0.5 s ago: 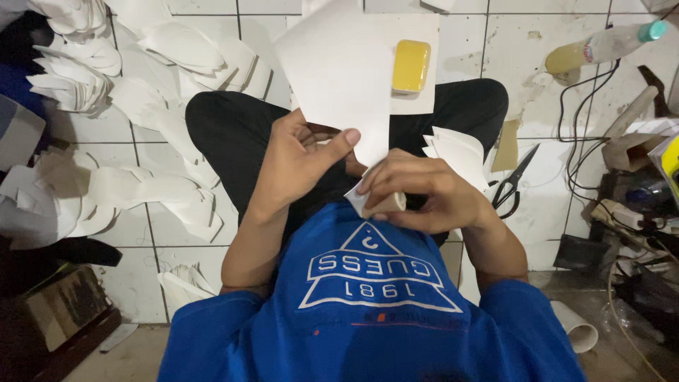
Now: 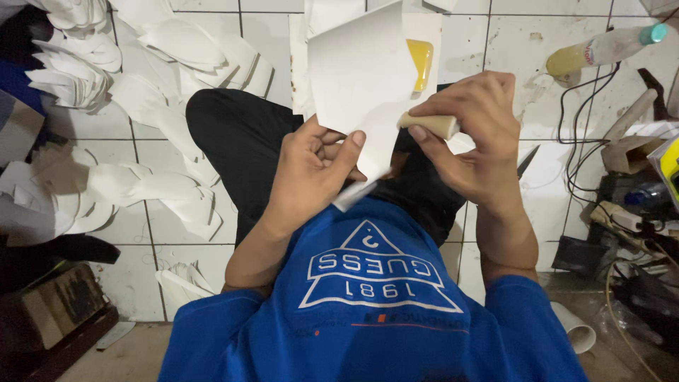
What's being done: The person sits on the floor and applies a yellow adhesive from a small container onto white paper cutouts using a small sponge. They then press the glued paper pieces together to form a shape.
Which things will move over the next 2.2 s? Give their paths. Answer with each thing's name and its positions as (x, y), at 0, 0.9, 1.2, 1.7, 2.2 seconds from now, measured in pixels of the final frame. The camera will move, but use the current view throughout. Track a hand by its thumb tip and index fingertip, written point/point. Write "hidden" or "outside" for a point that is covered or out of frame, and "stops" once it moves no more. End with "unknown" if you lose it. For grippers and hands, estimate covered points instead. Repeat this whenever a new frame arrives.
white paper cutout: (359, 90) (364, 76) (363, 61) (331, 75) (327, 78)
small beige sponge applicator: (429, 125) (406, 158) (415, 163) (423, 66) (423, 61)
left hand: (361, 137)/(361, 128) (364, 125)/(355, 133) (352, 105)/(343, 118) (332, 122)/(318, 77) (323, 107)/(316, 79)
right hand: (409, 124)/(418, 111) (398, 151)/(395, 139) (408, 159)/(403, 148) (421, 68)/(420, 63) (421, 65)/(423, 59)

